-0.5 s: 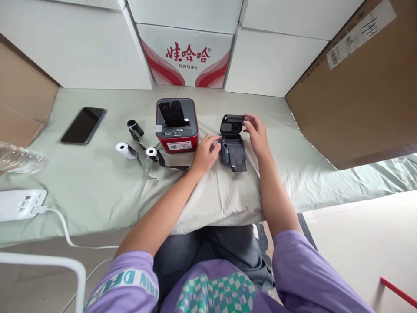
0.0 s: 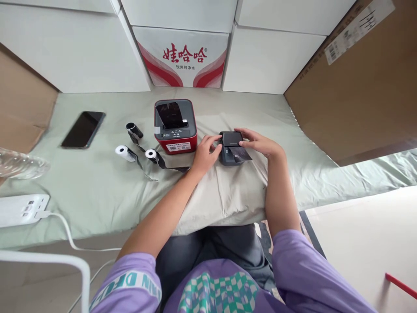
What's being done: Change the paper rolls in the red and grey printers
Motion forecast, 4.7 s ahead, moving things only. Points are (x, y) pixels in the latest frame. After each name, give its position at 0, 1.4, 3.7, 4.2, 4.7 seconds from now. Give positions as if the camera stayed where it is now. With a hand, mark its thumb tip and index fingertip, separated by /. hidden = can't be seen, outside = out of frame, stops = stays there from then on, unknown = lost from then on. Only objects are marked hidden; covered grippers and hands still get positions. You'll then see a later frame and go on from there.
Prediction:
black paper roll with white core: hidden hidden (86, 109) (105, 147) hidden
white paper roll with dark tail: (125, 153) (125, 153) (125, 153) (125, 153) (114, 142)
left hand: (219, 145)/(223, 137) (162, 136)/(155, 126) (82, 112)/(79, 93) (106, 138)/(102, 131) (117, 150)/(126, 138)
right hand: (238, 144)/(232, 131) (241, 130)/(237, 125) (240, 125)/(236, 126) stops

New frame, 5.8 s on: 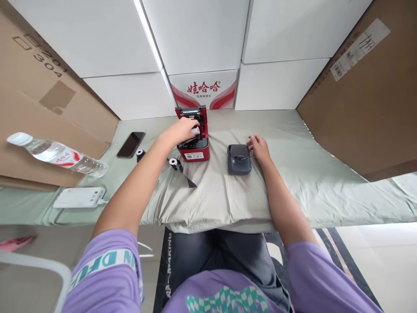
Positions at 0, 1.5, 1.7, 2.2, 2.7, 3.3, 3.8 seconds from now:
left hand: (193, 134)/(199, 128) (200, 121)/(196, 136) (201, 125)/(197, 135) (227, 163)/(227, 151) (232, 167)/(231, 155) (228, 165)/(227, 155) (224, 161)/(224, 155)
right hand: (251, 137)/(248, 140) (250, 136)/(248, 140) (251, 136)/(248, 141) (248, 138)/(244, 142) (251, 137)/(244, 138) (248, 154)/(240, 142) (241, 149)/(237, 146)

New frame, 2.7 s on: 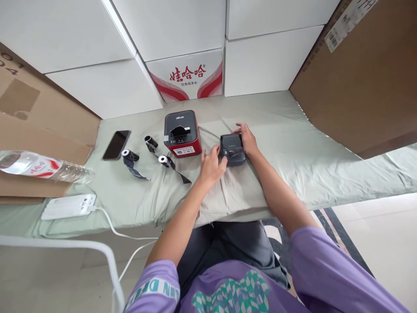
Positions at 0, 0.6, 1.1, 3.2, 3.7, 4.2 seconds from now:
grey portable printer: (232, 150) (231, 149) (228, 149) (221, 151) stops
black paper roll with white core: hidden hidden (227, 138) (162, 163) stops
thin black paper roll: (150, 142) (150, 142) (150, 142) (148, 142) (191, 153) (236, 134)
left hand: (225, 158)/(223, 146) (221, 157)/(219, 146) (217, 153)/(216, 146) unknown
right hand: (242, 124)/(235, 126) (240, 142)/(231, 131) (233, 138)/(229, 136) (152, 143)/(144, 144) (177, 146)/(181, 147) (233, 140)/(232, 133)

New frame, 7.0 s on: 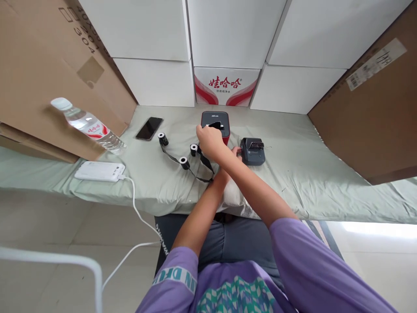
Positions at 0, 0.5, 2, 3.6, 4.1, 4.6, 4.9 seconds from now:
black paper roll with white core: (163, 139) (163, 139) (163, 139) (229, 93) (212, 122) (215, 129) (215, 129)
white paper roll with dark tail: hidden (215, 128) (168, 134) (175, 140) stops
left hand: (239, 157)/(244, 149) (240, 156)/(243, 150) (240, 156)/(242, 151) (241, 158)/(244, 153) (239, 158)/(241, 160) stops
right hand: (207, 139)/(201, 134) (219, 113)/(214, 114) (171, 131)/(166, 131) (227, 99)/(225, 83) (214, 121)/(210, 119) (212, 99)/(210, 113) (216, 100)/(213, 104)

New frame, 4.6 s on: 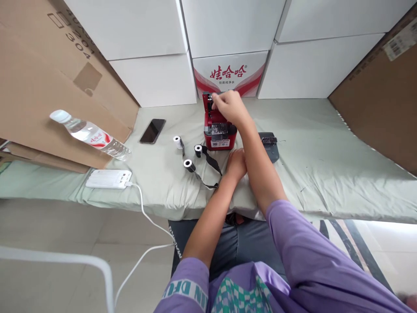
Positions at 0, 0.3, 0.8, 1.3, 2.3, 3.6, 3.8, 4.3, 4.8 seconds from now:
left hand: (249, 156)/(251, 158) (249, 157)/(252, 160) (250, 156)/(252, 157) (249, 157)/(252, 153) (248, 156)/(251, 144) (247, 156)/(250, 143) (247, 156)/(250, 142) (247, 155)/(251, 141) (245, 147)/(253, 133)
right hand: (214, 94)/(213, 109) (218, 94)/(215, 100) (214, 113)/(218, 122) (200, 116)/(215, 126) (255, 156)/(268, 142) (272, 154)/(273, 139) (272, 153)/(273, 138) (271, 152)/(272, 138) (269, 151)/(273, 138)

